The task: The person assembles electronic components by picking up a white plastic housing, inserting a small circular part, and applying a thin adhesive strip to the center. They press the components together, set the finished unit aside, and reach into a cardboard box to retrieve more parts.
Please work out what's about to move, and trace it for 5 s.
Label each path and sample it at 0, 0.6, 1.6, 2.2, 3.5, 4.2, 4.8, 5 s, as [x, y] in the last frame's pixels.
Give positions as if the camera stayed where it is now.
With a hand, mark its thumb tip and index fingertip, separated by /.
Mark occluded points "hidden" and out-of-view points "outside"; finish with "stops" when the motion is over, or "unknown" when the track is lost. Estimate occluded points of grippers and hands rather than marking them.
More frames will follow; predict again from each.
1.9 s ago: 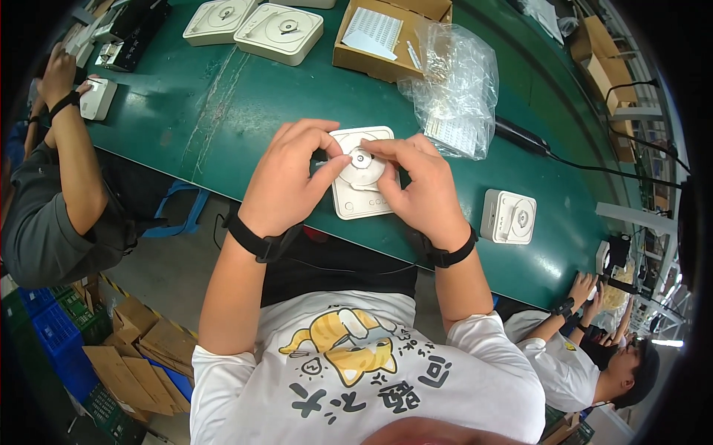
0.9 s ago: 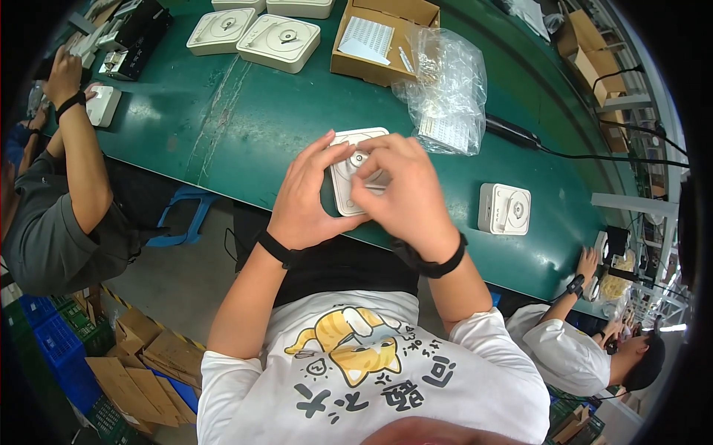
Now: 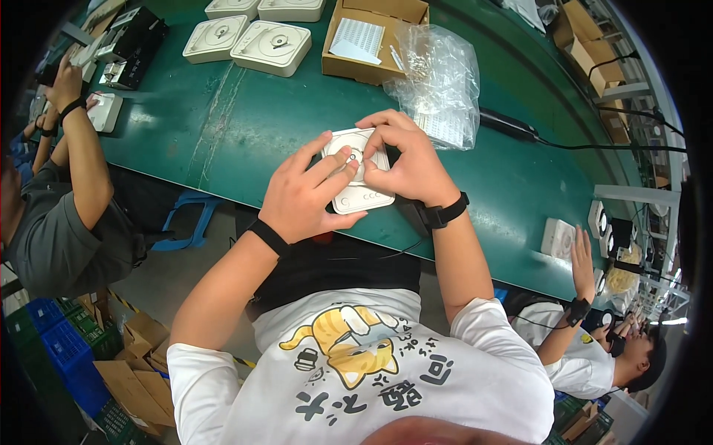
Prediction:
white square plastic housing: [356, 169] [349, 170] [333, 163] [332, 166] [538, 192] stops
white square plastic housing: [271, 47] [271, 47] [271, 47] [271, 47] [314, 152] [322, 149] [316, 149] [314, 148]
thin adhesive strip: hidden hidden hidden hidden hidden [370, 108] [341, 146] [338, 146]
left hand: [355, 207]/[352, 169] [356, 162]/[361, 124] [332, 171]/[332, 170] [334, 163]/[329, 139] [324, 175]/[306, 134] [329, 151]/[325, 147] stops
right hand: [369, 164]/[373, 155] [367, 165]/[367, 155] [355, 161]/[361, 132] [352, 170]/[356, 130] [396, 56]/[400, 54] [375, 106]/[373, 103] [353, 149]/[348, 142] [350, 148]/[346, 141]

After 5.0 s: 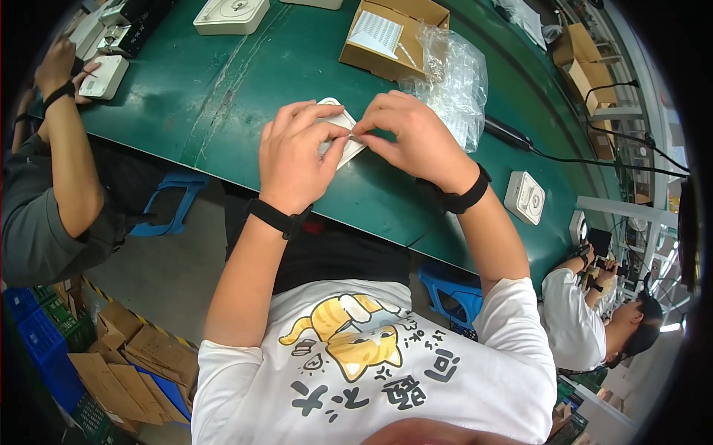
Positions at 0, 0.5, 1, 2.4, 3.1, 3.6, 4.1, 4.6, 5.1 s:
white square plastic housing: [332, 135] [336, 134] [337, 133] [373, 176] stops
thin adhesive strip: [352, 136] [355, 135] [350, 136] [376, 125] [385, 167] [404, 153] [403, 138] [411, 156] [381, 152]
left hand: [341, 140]/[341, 137] [343, 140]/[343, 135] [340, 138]/[339, 136] [360, 184]/[354, 140] [362, 186]/[354, 143] [361, 184]/[354, 142] [359, 184]/[353, 141] [359, 184]/[354, 140] [369, 181]/[361, 145]
right hand: [364, 139]/[361, 131] [366, 138]/[368, 132] [360, 138]/[363, 130] [377, 158]/[378, 143] [382, 174]/[387, 165] [384, 167]/[397, 157] [381, 174]/[391, 158] [384, 173]/[384, 157] [383, 167]/[400, 125]

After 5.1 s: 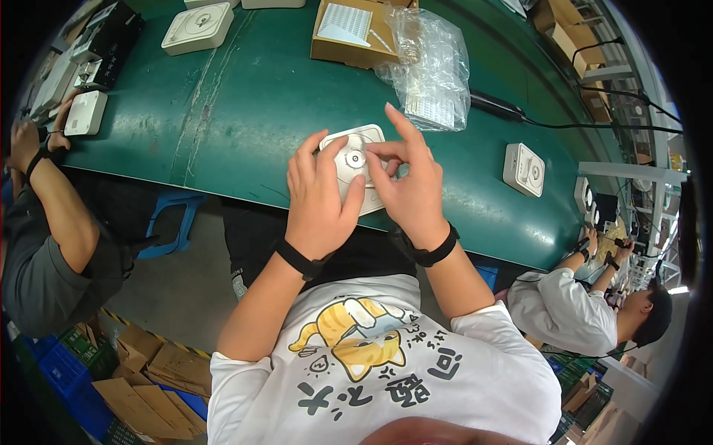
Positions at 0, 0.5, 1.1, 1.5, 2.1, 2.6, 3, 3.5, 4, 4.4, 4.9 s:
thin adhesive strip: [364, 145] [337, 155] hidden hidden hidden hidden hidden hidden hidden hidden hidden
left hand: [356, 175]/[342, 140] [334, 161]/[330, 152] [357, 211]/[350, 165] [358, 213]/[355, 154] [352, 215]/[361, 171] [352, 202]/[358, 166] [353, 175]/[350, 172] [345, 173]/[343, 149] [354, 171]/[353, 142] [358, 170]/[352, 131] [352, 169]/[341, 128]
right hand: [369, 158]/[379, 113] [378, 163]/[361, 132] [374, 167]/[355, 154] [370, 175]/[376, 165] [376, 170]/[374, 160] [371, 167]/[382, 154] [368, 164]/[386, 156] [370, 167]/[385, 158] [368, 174]/[365, 164] [370, 175]/[366, 166] [366, 171]/[362, 154]

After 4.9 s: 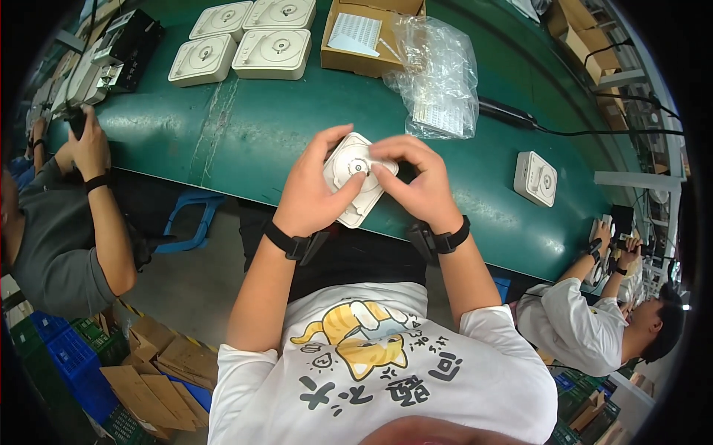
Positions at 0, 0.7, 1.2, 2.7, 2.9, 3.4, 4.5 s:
white square plastic housing: [356, 179] [447, 188] hidden [500, 184] stops
white square plastic housing: [272, 53] [272, 53] [296, 110] [304, 136] [310, 139] [313, 150] [319, 160]
thin adhesive strip: hidden hidden hidden [333, 183] [351, 126] [335, 143] [343, 146]
left hand: [359, 174]/[350, 134] [288, 99]/[267, 55] [312, 138]/[293, 95] [346, 191]/[340, 164] [332, 158]/[325, 135] [315, 142]/[314, 134] [322, 152]/[317, 144]
right hand: [374, 176]/[371, 160] [432, 218]/[454, 171] [387, 45]/[388, 41] [346, 184]/[351, 176] [357, 163]/[358, 152] [345, 173]/[348, 170] [351, 165]/[347, 159]

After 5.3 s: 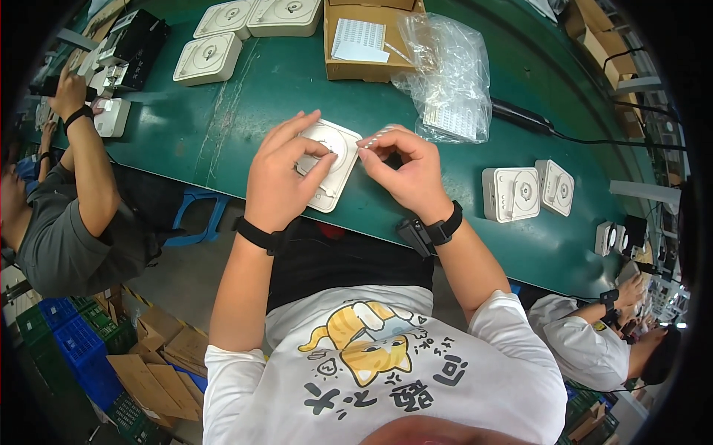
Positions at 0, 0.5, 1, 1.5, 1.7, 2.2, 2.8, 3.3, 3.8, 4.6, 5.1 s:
white square plastic housing: [325, 164] [334, 164] [336, 163] [339, 163] [339, 160] [342, 160] [343, 161] [340, 160] [344, 161] [354, 169] [352, 174]
thin adhesive strip: [375, 137] [376, 150] [365, 151] [376, 147] [376, 143] [366, 141] [352, 146] hidden hidden [373, 123] [335, 154]
left hand: [328, 159]/[323, 151] [339, 161]/[337, 152] [341, 159]/[340, 151] [342, 159]/[341, 150] [341, 158]/[341, 147] [338, 157]/[340, 138] [337, 155]/[340, 137] [325, 153]/[336, 133] [326, 154]/[336, 132] [350, 166]/[341, 143] [322, 159]/[315, 155]
right hand: [360, 158]/[362, 153] [358, 156]/[362, 145] [362, 155]/[360, 150] [356, 156]/[362, 149] [356, 154]/[362, 145] [354, 151]/[358, 143] [368, 152]/[368, 146] [371, 157]/[366, 154] [358, 154]/[352, 149] [364, 152]/[373, 128] [372, 168]/[350, 152]

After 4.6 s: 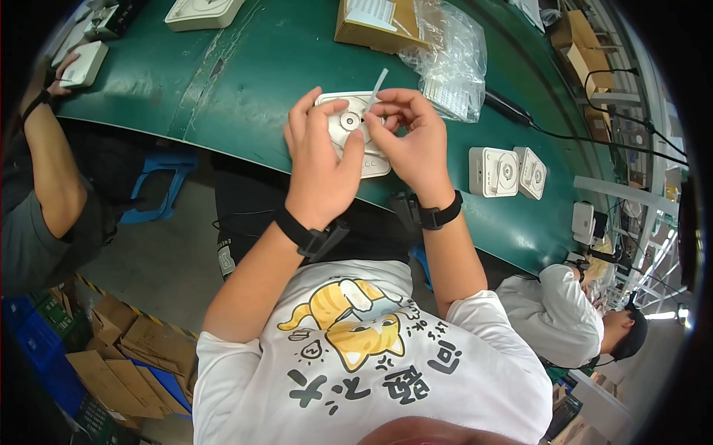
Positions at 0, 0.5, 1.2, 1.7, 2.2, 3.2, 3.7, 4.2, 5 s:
white square plastic housing: [352, 133] [351, 138] [347, 137] [351, 138] [348, 136] [343, 133] [332, 128] [324, 135] [397, 164]
thin adhesive strip: [377, 90] [337, 114] hidden hidden hidden hidden hidden hidden hidden
left hand: [350, 129]/[344, 105] [322, 118]/[315, 114] [338, 156]/[330, 140] [343, 183]/[342, 115] [339, 178]/[342, 135] [342, 129]/[340, 103] [326, 137]/[327, 128] [327, 129]/[322, 112] [306, 98]/[297, 58]
right hand: [363, 117]/[375, 95] [372, 134]/[354, 114] [369, 134]/[349, 117] [360, 140]/[366, 130] [364, 133]/[366, 119] [356, 132]/[358, 121] [344, 125]/[357, 110] [350, 126]/[358, 111] [377, 185]/[401, 135]

